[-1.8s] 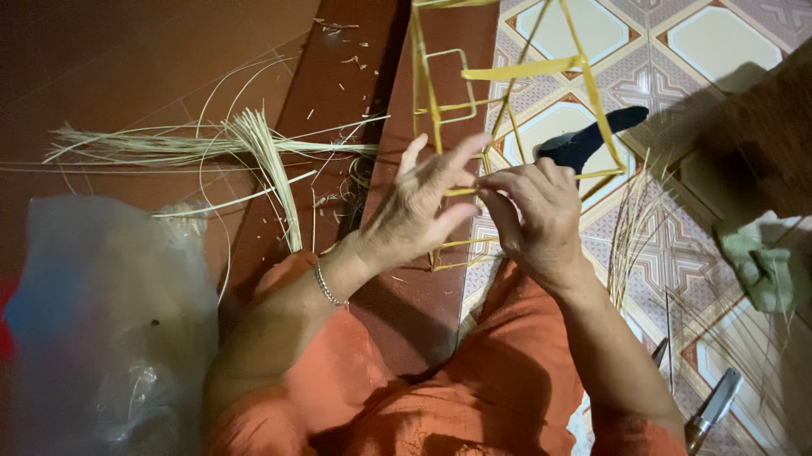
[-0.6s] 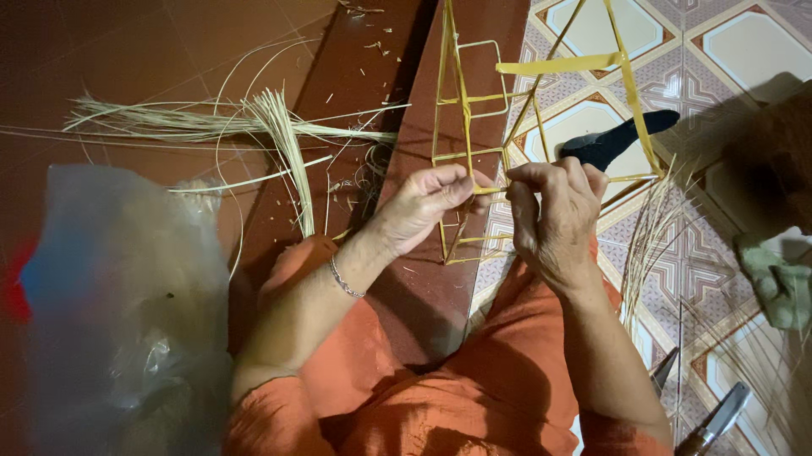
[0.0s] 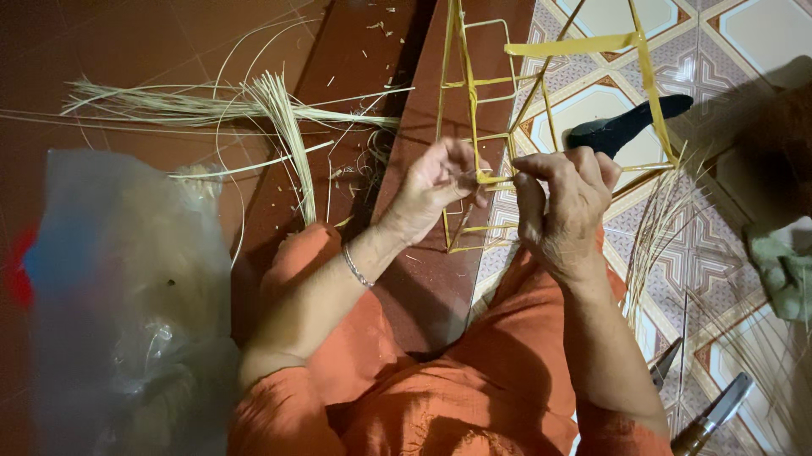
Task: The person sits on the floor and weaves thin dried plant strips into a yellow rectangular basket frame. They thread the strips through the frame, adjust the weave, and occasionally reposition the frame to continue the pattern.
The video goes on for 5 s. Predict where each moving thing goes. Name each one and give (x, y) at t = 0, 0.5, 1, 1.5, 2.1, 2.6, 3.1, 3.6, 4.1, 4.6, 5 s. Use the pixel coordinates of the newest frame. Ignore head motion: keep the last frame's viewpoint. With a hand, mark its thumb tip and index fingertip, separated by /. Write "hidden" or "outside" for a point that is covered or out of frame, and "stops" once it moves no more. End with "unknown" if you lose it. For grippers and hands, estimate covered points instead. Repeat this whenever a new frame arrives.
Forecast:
yellow rectangular basket frame: (533, 99) (531, 100) (530, 96) (526, 97) (533, 128) (537, 141) (530, 114) (495, 107) (466, 111) (442, 111) (472, 151)
left hand: (474, 178)/(479, 163) (474, 187)/(482, 182) (489, 199)/(489, 189) (475, 185)/(488, 192) (473, 180)/(481, 190) (461, 189)/(455, 209) (462, 198)/(455, 226) (407, 136)/(414, 138) (438, 73)/(440, 69) (416, 94)/(424, 94) (443, 166)/(438, 171)
right hand: (519, 170)/(521, 165) (518, 169)/(519, 164) (522, 170)/(521, 165) (521, 168)/(518, 164) (519, 247)/(520, 238) (466, 225)/(460, 227) (531, 217)/(519, 209) (540, 205)/(532, 197) (526, 202)/(516, 194) (546, 165)/(536, 158) (576, 148)/(568, 145)

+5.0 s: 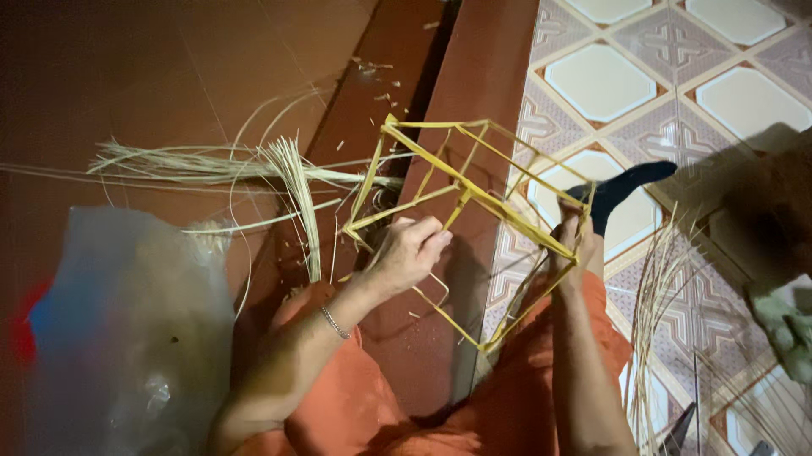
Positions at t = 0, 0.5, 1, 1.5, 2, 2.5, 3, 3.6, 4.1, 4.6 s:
yellow rectangular basket frame: (472, 215) (492, 230) (493, 231) (494, 227) (484, 205) (482, 215) (484, 214) (480, 206) (484, 201) (488, 201)
left hand: (445, 232)/(440, 237) (471, 270)/(469, 261) (477, 259)/(474, 254) (479, 265)/(478, 272) (466, 280)/(470, 288) (458, 298)/(457, 294) (470, 327)/(468, 323) (494, 313)/(496, 316) (516, 304)/(509, 304) (456, 285)/(451, 290)
right hand: (572, 211)/(563, 208) (641, 299)/(613, 279) (593, 298)/(583, 305) (580, 303)/(571, 311) (554, 304)/(554, 297) (507, 312)/(499, 308) (514, 310)/(510, 308) (557, 324)/(547, 328) (552, 308)/(541, 301) (559, 300)/(549, 292)

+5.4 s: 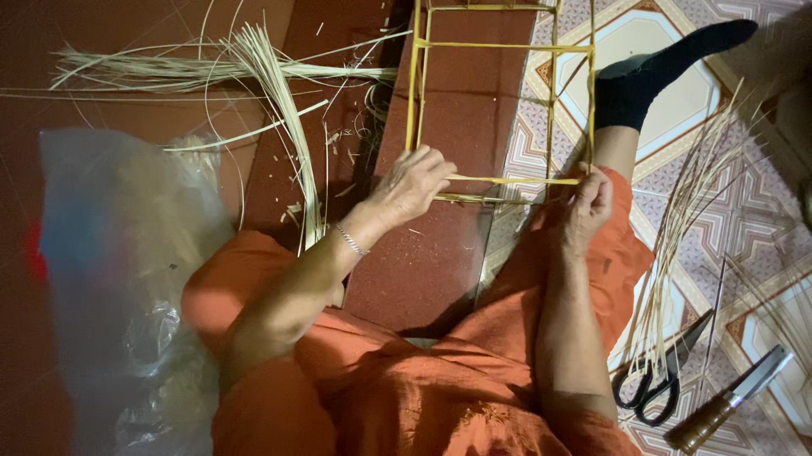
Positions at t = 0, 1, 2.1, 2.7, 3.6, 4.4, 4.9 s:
yellow rectangular basket frame: (497, 73) (505, 63) (500, 59) (505, 62) (500, 48) stops
left hand: (441, 177)/(448, 170) (428, 168)/(423, 160) (432, 187)/(431, 183) (442, 175)/(435, 182) (441, 177)/(441, 175) (455, 178)/(446, 179) (456, 172)/(450, 179)
right hand: (596, 175)/(583, 169) (464, 200)/(461, 192) (451, 175)/(453, 176) (459, 191)/(457, 204) (461, 175)/(468, 178) (458, 170)/(471, 178) (460, 177)/(462, 161)

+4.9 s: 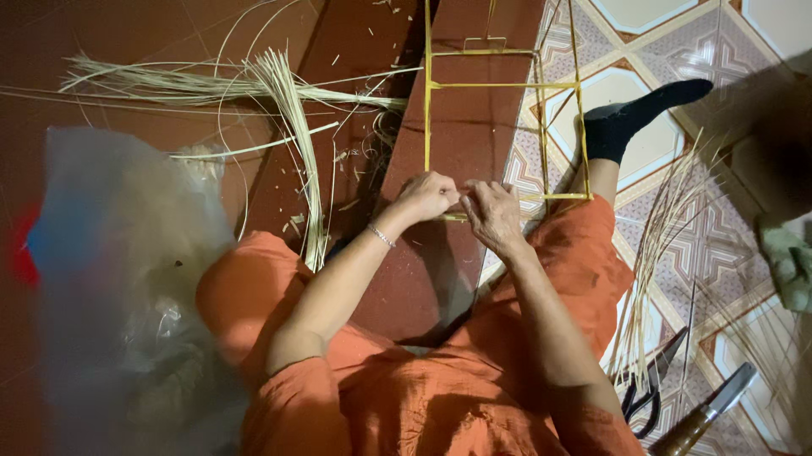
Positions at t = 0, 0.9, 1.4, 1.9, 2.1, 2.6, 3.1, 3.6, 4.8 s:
yellow rectangular basket frame: (501, 95) (478, 96) (481, 92) (488, 89) (491, 93) (470, 130) (467, 137) (469, 136) (472, 127)
left hand: (456, 196)/(450, 202) (437, 187)/(439, 196) (520, 185)/(518, 175) (409, 131)/(422, 106) (423, 132)/(423, 124) (453, 191)/(456, 196) (465, 194)/(456, 203) (469, 193)/(452, 195) (480, 173)/(468, 177)
right hand: (463, 198)/(465, 184) (542, 167)/(543, 176) (528, 199)/(521, 195) (529, 185)/(524, 189) (557, 174)/(547, 175) (602, 156)/(594, 162) (602, 163)/(608, 158) (479, 207)/(483, 204) (479, 190)/(481, 187)

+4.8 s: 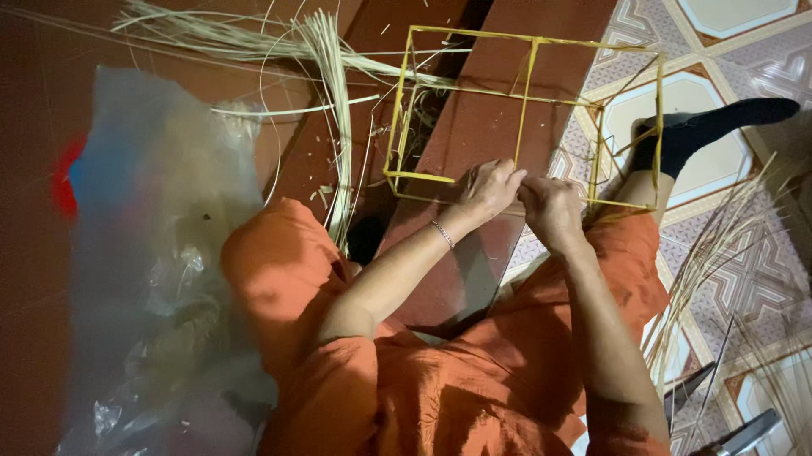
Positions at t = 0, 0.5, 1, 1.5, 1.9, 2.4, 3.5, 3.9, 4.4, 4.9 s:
yellow rectangular basket frame: (523, 120) (524, 122) (526, 122) (525, 120) (526, 118) (526, 122) (525, 122) (524, 124) (522, 125) (512, 133)
left hand: (523, 171)/(509, 173) (470, 175)/(456, 189) (438, 177)/(428, 189) (438, 180)/(424, 180) (417, 171)/(409, 171) (401, 71)/(414, 79) (410, 68)/(416, 81) (415, 60)/(420, 63) (506, 64)/(494, 83) (520, 62)/(520, 67)
right hand: (519, 189)/(522, 186) (510, 192)/(517, 193) (510, 193)/(520, 193) (511, 191)/(522, 190) (510, 191)/(521, 190) (512, 197)/(522, 197) (511, 198)/(521, 199) (508, 200)/(516, 200) (505, 202)/(515, 206) (500, 205)/(516, 215)

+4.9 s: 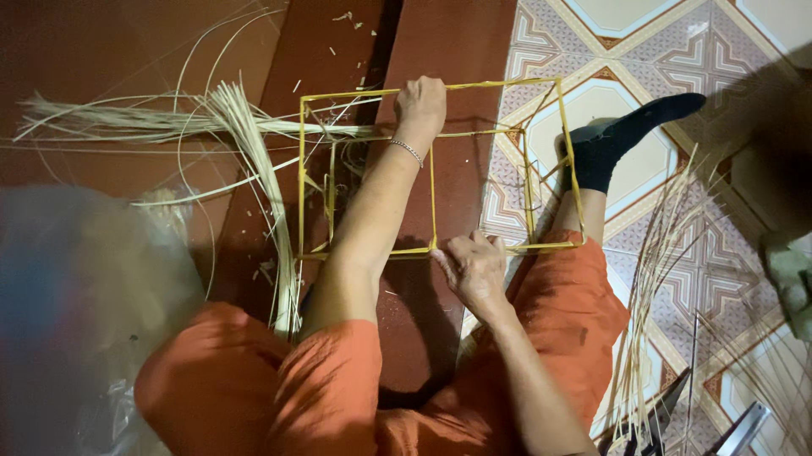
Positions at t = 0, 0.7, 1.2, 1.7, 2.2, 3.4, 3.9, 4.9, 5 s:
left hand: (429, 95)/(431, 99) (421, 95)/(422, 107) (433, 88)/(427, 82) (431, 87)/(432, 86) (468, 89)/(474, 95) (506, 86)/(507, 90) (516, 85)/(516, 87) (526, 98)/(521, 78) (530, 101)/(521, 89)
right hand: (435, 252)/(452, 259) (431, 253)/(449, 259) (430, 253)/(449, 259) (429, 256)/(447, 261) (428, 257)/(447, 263) (425, 264)/(443, 268) stops

